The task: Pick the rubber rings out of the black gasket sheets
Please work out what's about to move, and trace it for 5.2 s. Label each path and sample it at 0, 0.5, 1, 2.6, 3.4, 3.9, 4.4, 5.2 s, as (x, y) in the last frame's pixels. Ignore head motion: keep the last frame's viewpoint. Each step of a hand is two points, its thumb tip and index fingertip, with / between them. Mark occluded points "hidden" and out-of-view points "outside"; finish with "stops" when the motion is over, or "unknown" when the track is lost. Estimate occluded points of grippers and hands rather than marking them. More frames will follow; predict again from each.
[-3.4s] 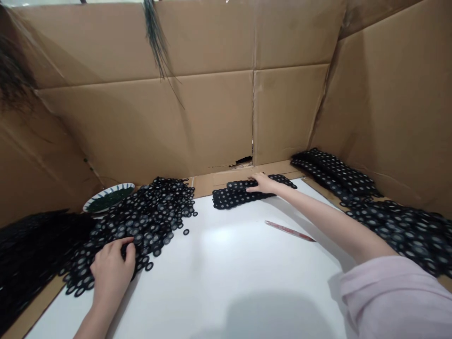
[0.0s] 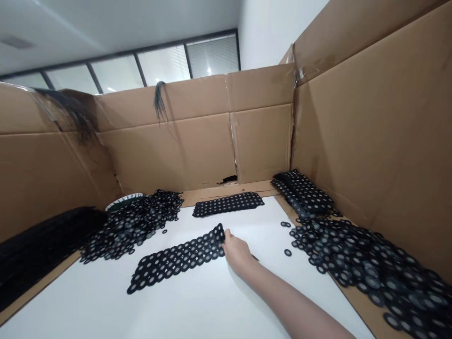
black perforated gasket sheet: (180, 258) (182, 260) (187, 263) (195, 233) (193, 233) (196, 235) (195, 235) (194, 232)
slim red craft knife: (253, 256) (248, 246) (243, 238) (262, 239) (261, 243) (266, 247) stops
right hand: (225, 244)/(225, 239) (226, 247)/(226, 240) (224, 251)/(223, 234) (229, 222)/(240, 224) (229, 226)/(238, 229) (232, 227)/(242, 233) stops

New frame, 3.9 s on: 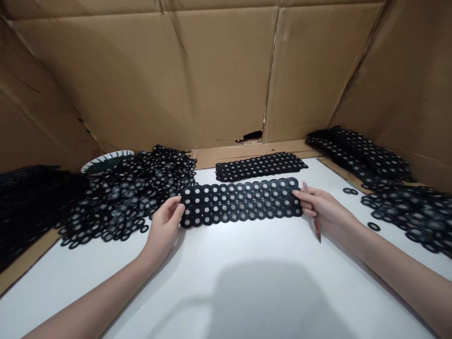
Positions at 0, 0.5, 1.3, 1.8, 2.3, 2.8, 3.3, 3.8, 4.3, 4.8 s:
black perforated gasket sheet: (240, 202) (239, 202) (237, 198) (237, 198) (235, 197) (234, 197) (237, 197) (255, 206) (250, 212) (253, 212)
slim red craft knife: (312, 212) (312, 211) (313, 210) (314, 209) (313, 209) (312, 209) (315, 208) (328, 206) (280, 204) (224, 201)
left hand: (187, 206)/(187, 199) (187, 204)/(186, 199) (185, 201)/(183, 197) (186, 202)/(184, 197) (186, 202)/(183, 198) (187, 203)/(183, 198) (188, 204)/(184, 199) (200, 216)/(199, 221) (199, 220)/(199, 224) (196, 221)/(204, 210)
right hand: (292, 191)/(305, 198) (293, 191)/(305, 198) (296, 193)/(305, 198) (297, 191)/(305, 195) (296, 191)/(302, 193) (297, 191)/(302, 192) (300, 190)/(303, 188) (309, 190)/(310, 185) unknown

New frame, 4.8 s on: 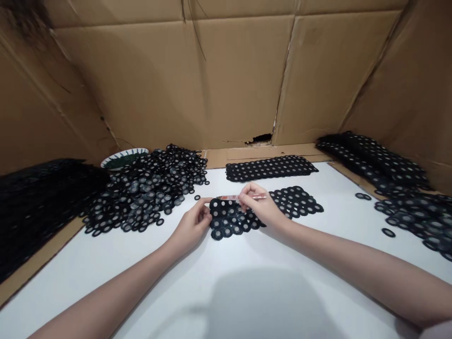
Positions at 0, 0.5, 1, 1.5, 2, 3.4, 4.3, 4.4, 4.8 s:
slim red craft knife: (239, 198) (249, 204) (245, 209) (238, 212) (236, 210) (235, 217) (240, 217) stops
left hand: (211, 215)/(218, 205) (210, 213)/(216, 207) (215, 208)/(216, 205) (214, 206)/(216, 205) (213, 207)/(213, 207) (213, 214)/(210, 202) (205, 207)/(207, 208) (210, 212)/(208, 205) (214, 224)/(208, 220)
right hand: (240, 196)/(244, 199) (245, 202)/(249, 205) (240, 208)/(243, 209) (237, 212)/(238, 214) (232, 209)/(233, 211) (235, 217)/(235, 221) (241, 216)/(241, 213) stops

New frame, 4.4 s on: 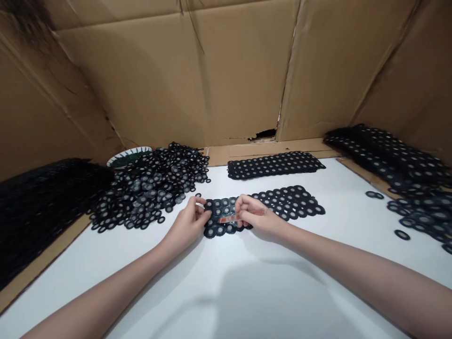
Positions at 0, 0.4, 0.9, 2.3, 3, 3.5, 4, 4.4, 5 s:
slim red craft knife: (239, 217) (239, 218) (241, 217) (232, 218) (242, 216) (239, 220) (232, 228) (244, 219) (244, 219)
left hand: (208, 211)/(206, 204) (211, 223)/(206, 219) (209, 220)/(210, 212) (210, 219)/(209, 226) (207, 215)/(204, 219) (208, 221)/(205, 211) (210, 226)/(211, 218) (209, 219)/(205, 223) (215, 225)/(209, 223)
right hand: (239, 215)/(238, 213) (240, 217)/(237, 215) (238, 217)/(237, 216) (231, 220)/(229, 219) (241, 216)/(241, 216) (239, 221)/(238, 219) (231, 231)/(229, 233) (243, 216)/(244, 216) (243, 217)/(242, 217)

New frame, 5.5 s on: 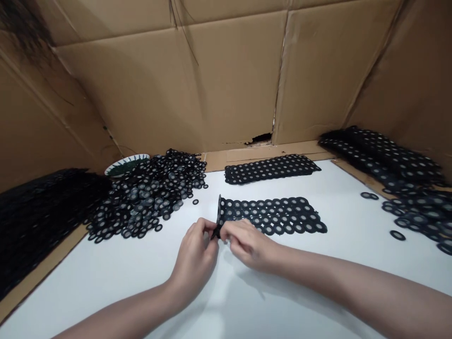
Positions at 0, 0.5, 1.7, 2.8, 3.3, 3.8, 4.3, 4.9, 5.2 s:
black perforated gasket sheet: (267, 216) (262, 218) (261, 217) (259, 216) stops
slim red craft knife: (233, 234) (239, 223) (238, 226) (241, 215) (238, 220) stops
left hand: (212, 241)/(217, 237) (211, 232)/(210, 226) (212, 223)/(208, 225) (211, 221)/(208, 222) (209, 219)/(210, 217) (209, 220)/(209, 217) (210, 218)/(208, 219) (212, 217)/(210, 214) (212, 216)/(211, 212)
right hand: (234, 241)/(227, 244) (233, 221)/(233, 229) (235, 226)/(235, 233) (238, 214)/(237, 219) (232, 217)/(233, 222) (232, 217)/(233, 224) (228, 220)/(230, 227) stops

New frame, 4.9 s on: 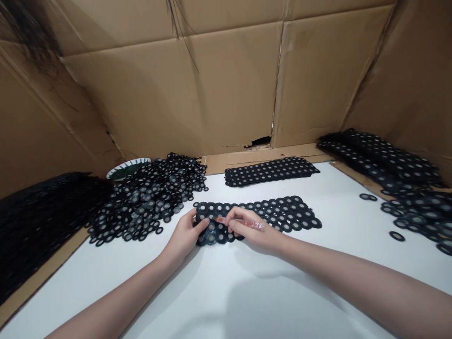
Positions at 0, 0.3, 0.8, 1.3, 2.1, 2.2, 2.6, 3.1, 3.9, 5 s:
left hand: (213, 218)/(211, 215) (213, 217)/(212, 214) (212, 219)/(211, 214) (211, 219)/(210, 215) (212, 218)/(211, 217) (212, 218)/(212, 216) (212, 223)/(211, 217) (210, 226)/(211, 216) stops
right hand: (229, 222)/(230, 228) (229, 223)/(231, 229) (228, 226)/(231, 231) (229, 229)/(231, 231) (229, 230)/(232, 234) (228, 230)/(231, 234) (229, 223)/(231, 230) (229, 220)/(233, 229) (238, 227)/(237, 230) (237, 233)/(237, 236)

